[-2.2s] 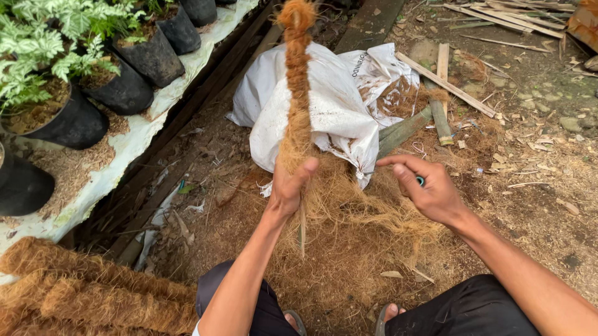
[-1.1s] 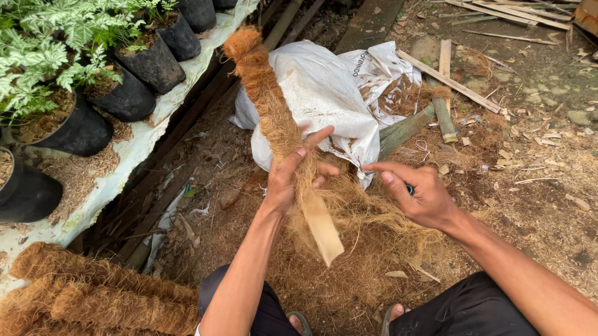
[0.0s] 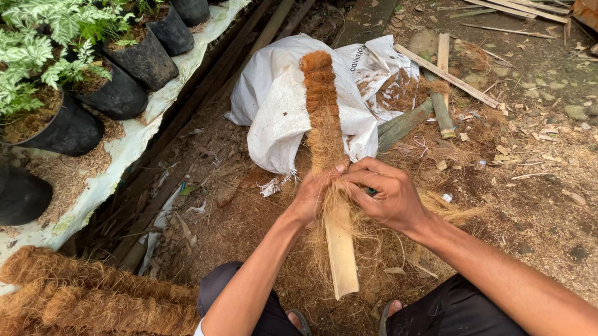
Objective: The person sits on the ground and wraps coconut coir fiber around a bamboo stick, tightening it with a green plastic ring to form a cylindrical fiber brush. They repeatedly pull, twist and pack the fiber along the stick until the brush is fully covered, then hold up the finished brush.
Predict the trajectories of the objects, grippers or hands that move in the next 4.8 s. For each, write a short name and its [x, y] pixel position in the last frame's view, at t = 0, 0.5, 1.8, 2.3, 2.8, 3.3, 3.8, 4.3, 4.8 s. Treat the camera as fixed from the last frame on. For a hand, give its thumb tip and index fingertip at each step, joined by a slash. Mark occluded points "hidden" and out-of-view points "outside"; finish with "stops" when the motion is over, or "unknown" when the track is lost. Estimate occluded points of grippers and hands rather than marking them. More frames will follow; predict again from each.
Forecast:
coir-wrapped bamboo stick: [328, 161] [344, 167] [329, 158] [285, 141] [264, 141] [309, 175] [351, 242] [306, 173] [305, 195]
green plastic thread spool: [371, 191] [382, 180] [421, 164] [438, 153] [391, 207] hidden hidden hidden hidden
left hand: [337, 170]/[351, 181] [352, 168]/[362, 188] [349, 181]/[350, 167] [308, 151]/[314, 141] [269, 148]/[264, 142] [305, 171]/[307, 155] [348, 226]/[336, 222] [287, 170]/[291, 172] [295, 183]/[295, 188]
right hand: [348, 189]/[344, 182] [358, 182]/[354, 175] [400, 168]/[394, 158] [409, 146]/[411, 138] [368, 204]/[356, 190] [386, 249]/[354, 229] [379, 160]/[373, 157] [339, 241]/[360, 233] [388, 188]/[397, 183]

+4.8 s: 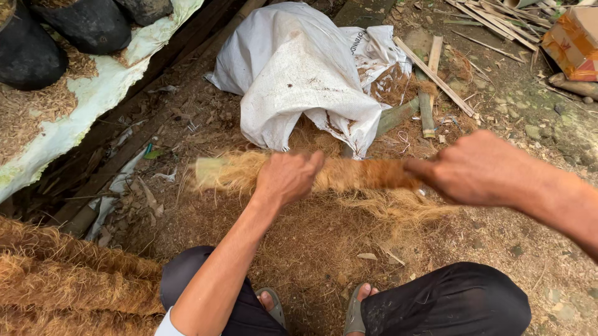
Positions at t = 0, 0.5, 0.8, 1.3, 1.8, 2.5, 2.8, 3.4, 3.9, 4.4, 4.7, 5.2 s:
coir-wrapped bamboo stick: [316, 174] [329, 162] [322, 172] [333, 194] [360, 182] [368, 219] [375, 209] [330, 159] [383, 213] [368, 169] [379, 176] [380, 166]
green plastic thread spool: hidden hidden hidden [402, 173] [384, 184] [359, 199] [392, 156] [397, 163] [400, 168] hidden hidden hidden
left hand: [307, 160]/[305, 165] [303, 168]/[315, 157] [312, 166]/[313, 165] [330, 183]/[327, 185] [333, 166]/[332, 173] [345, 211]/[343, 207] [349, 206]/[354, 193] [309, 159]/[315, 150] [369, 190]/[356, 195] [342, 164]/[344, 145] [353, 202]/[359, 150] [360, 204]/[357, 159]
right hand: [418, 177]/[421, 173] [370, 182]/[371, 186] [368, 194]/[379, 194] [378, 187]/[374, 182] [368, 172]/[370, 172] [358, 213]/[371, 211] [359, 171]/[377, 180] [348, 235]/[365, 235] [396, 191]/[410, 184] [350, 210]/[373, 202] [362, 195]/[374, 203] [365, 185]/[373, 189]

